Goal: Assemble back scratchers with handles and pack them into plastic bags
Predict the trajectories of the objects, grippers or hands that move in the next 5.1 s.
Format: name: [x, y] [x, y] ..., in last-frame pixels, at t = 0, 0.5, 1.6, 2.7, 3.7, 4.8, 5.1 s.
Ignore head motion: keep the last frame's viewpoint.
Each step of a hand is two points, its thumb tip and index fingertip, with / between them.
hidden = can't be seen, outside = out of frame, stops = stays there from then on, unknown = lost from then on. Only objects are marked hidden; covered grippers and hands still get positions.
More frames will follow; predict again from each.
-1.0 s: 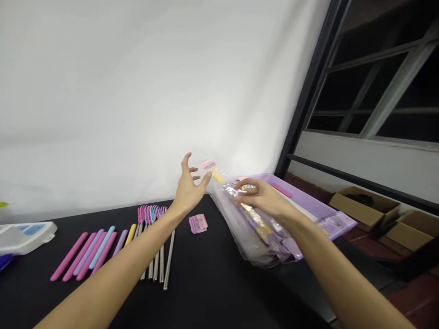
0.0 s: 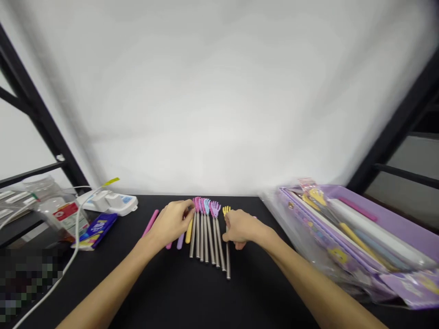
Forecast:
yellow handle grip: [189, 230] [189, 222] [199, 206] [209, 212] [205, 219] [185, 231] [161, 213]
telescopic metal shaft with yellow claw: [228, 242] [222, 231] [241, 194] [253, 199] [232, 219] [230, 228] [229, 214]
left hand: [194, 208]/[196, 214] [190, 222]/[186, 229] [196, 210]/[195, 210] [205, 217]/[211, 209] [203, 221]/[207, 216] [220, 230]/[214, 228] [200, 216]/[199, 213]
right hand: [228, 240]/[230, 232] [220, 221]/[218, 213] [238, 193]/[239, 195] [242, 201]/[246, 204] [233, 220]/[241, 233] [229, 229]/[237, 241] [249, 219]/[255, 228]

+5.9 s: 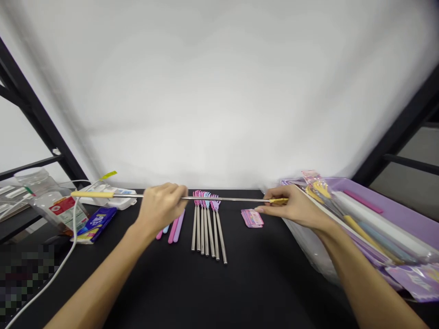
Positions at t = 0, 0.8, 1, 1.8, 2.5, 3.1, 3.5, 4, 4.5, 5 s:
yellow handle grip: [93, 194] [85, 212] [128, 207] [213, 210] [88, 200] [103, 208] [161, 199] [217, 211] [196, 190] [228, 217]
telescopic metal shaft with yellow claw: [200, 198] [193, 209] [219, 203] [239, 208] [203, 201] [196, 207] [225, 202] [247, 211] [218, 174] [257, 211]
left hand: [184, 193]/[183, 197] [211, 203]/[211, 204] [195, 196]/[197, 194] [210, 211]/[204, 209] [191, 195]/[189, 199] [209, 205]/[210, 207] [195, 199]/[193, 205] [210, 209]/[210, 211] [196, 197]/[200, 191] [225, 220]/[228, 215]
right hand: [257, 209]/[272, 212] [247, 215]/[264, 215] [252, 208]/[272, 212] [241, 212]/[258, 219] [259, 205]/[281, 211] [246, 211]/[258, 217] [255, 208]/[268, 214] [253, 218]/[263, 221] [254, 185]/[252, 187] [292, 214]/[303, 220]

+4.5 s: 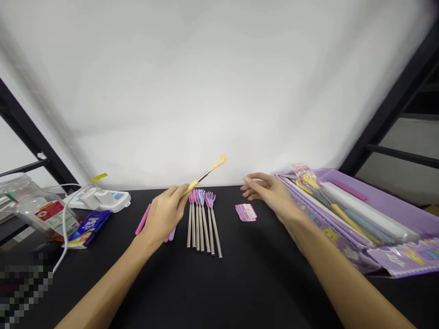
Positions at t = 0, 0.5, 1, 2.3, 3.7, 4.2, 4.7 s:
yellow handle grip: [189, 188] [221, 212] [223, 213] [211, 207] [193, 199] [201, 217] [198, 216]
telescopic metal shaft with yellow claw: [209, 171] [249, 205] [251, 209] [239, 188] [202, 169] [231, 206] [226, 208]
long clear plastic bag: hidden hidden hidden [273, 207] [224, 240] [253, 191] [262, 183]
left hand: [189, 195]/[192, 189] [218, 216]/[221, 211] [217, 217]/[220, 211] [212, 211]/[214, 207] [207, 200]/[205, 193] [212, 213]/[215, 220] [207, 214]/[207, 220]
right hand: [244, 180]/[244, 182] [283, 205]/[293, 210] unknown

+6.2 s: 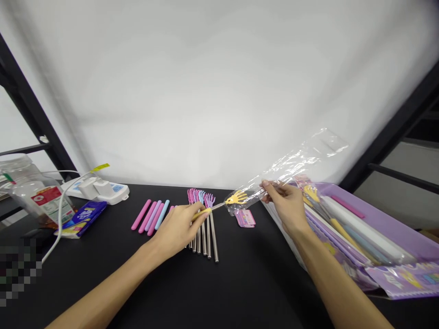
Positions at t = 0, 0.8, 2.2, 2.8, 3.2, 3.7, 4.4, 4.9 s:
yellow handle grip: [199, 215] [197, 210] [213, 206] [220, 205] [222, 205] [221, 210] [222, 206] [234, 200]
telescopic metal shaft with yellow claw: [226, 202] [224, 196] [244, 190] [252, 186] [254, 186] [250, 187] [252, 182] [260, 183]
long clear plastic bag: [288, 171] [273, 180] [268, 183] [260, 186] [254, 187] [243, 195] [243, 194] [251, 193]
left hand: [208, 212]/[206, 217] [207, 207]/[206, 208] [211, 214]/[209, 209] [211, 217]/[211, 214] [210, 217]/[210, 209] [215, 227]/[209, 226] [216, 220]/[215, 232] [212, 237]/[217, 207]
right hand: [262, 181]/[260, 188] [246, 188]/[242, 184] [240, 191]/[237, 191] [237, 192]/[233, 192] [229, 198]/[226, 198] [228, 199]/[220, 204] [232, 199]/[224, 192] [244, 189]/[242, 187]

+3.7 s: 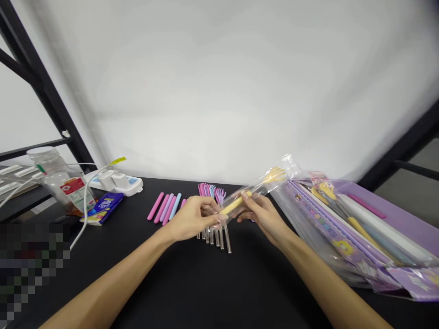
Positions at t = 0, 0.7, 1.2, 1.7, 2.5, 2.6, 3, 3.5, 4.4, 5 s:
yellow handle grip: [235, 204] [236, 200] [247, 195] [236, 209] [235, 264] [239, 275] [238, 281] [234, 297] [228, 303] [211, 300]
telescopic metal shaft with yellow claw: [265, 182] [267, 177] [275, 178] [253, 177] [222, 209] [220, 217] [217, 222] [223, 238] [224, 250] [221, 248]
long clear plastic bag: [257, 189] [258, 188] [264, 188] [248, 193] [230, 238] [231, 246] [232, 254] [230, 265] [228, 268] [219, 267]
small pink label card: [257, 215] [257, 215] [257, 215] [257, 215] [257, 215] [257, 215] [257, 215] [255, 212] [236, 210] [243, 198]
left hand: [229, 219]/[222, 219] [230, 213]/[229, 224] [226, 229]/[231, 201] [231, 222]/[227, 226] [222, 198]/[220, 180] [221, 197]/[217, 181] [220, 203]/[208, 177] [227, 217]/[220, 185] [231, 228]/[226, 188] [234, 230]/[232, 196]
right hand: [242, 193]/[233, 198] [246, 193]/[237, 186] [258, 184]/[255, 182] [242, 197]/[233, 193] [250, 286]/[222, 247] [258, 301]/[227, 258] [245, 214]/[246, 214] [258, 218]/[254, 205] [233, 208]/[231, 208] [240, 198]/[245, 197]

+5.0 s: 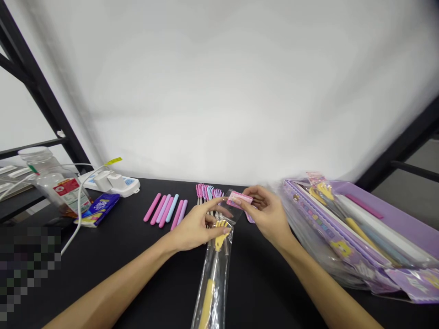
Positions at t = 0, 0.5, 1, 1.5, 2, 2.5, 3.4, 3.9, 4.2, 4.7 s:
yellow handle grip: [206, 304] [204, 304] [204, 306] [206, 306] [213, 300] [334, 234] [387, 239] [383, 235] [381, 232] [377, 228]
telescopic metal shaft with yellow claw: [217, 250] [217, 250] [217, 252] [217, 252] [215, 245] [274, 187] [337, 202] [339, 204] [340, 205] [342, 207]
long clear plastic bag: [215, 270] [214, 269] [214, 270] [214, 270] [216, 267] [306, 207] [365, 217] [364, 214] [362, 213] [360, 211]
small pink label card: [239, 199] [239, 200] [233, 208] [229, 214] [227, 205] [260, 156] [329, 176] [324, 175] [324, 175] hidden
left hand: [230, 231]/[229, 197] [231, 230]/[232, 200] [232, 231]/[234, 206] [232, 233]/[234, 206] [229, 221]/[223, 197] [279, 166]/[259, 154] [322, 200]/[320, 200] [270, 190]/[265, 198] [264, 192]/[260, 201] [277, 187]/[273, 193]
right hand: [237, 199]/[242, 198] [238, 199]/[240, 192] [232, 208]/[238, 201] [233, 206]/[235, 203] [235, 205]/[248, 199] [297, 199]/[298, 196] [357, 197]/[351, 198] [299, 200]/[297, 200] [305, 192]/[300, 193] [306, 175]/[295, 175]

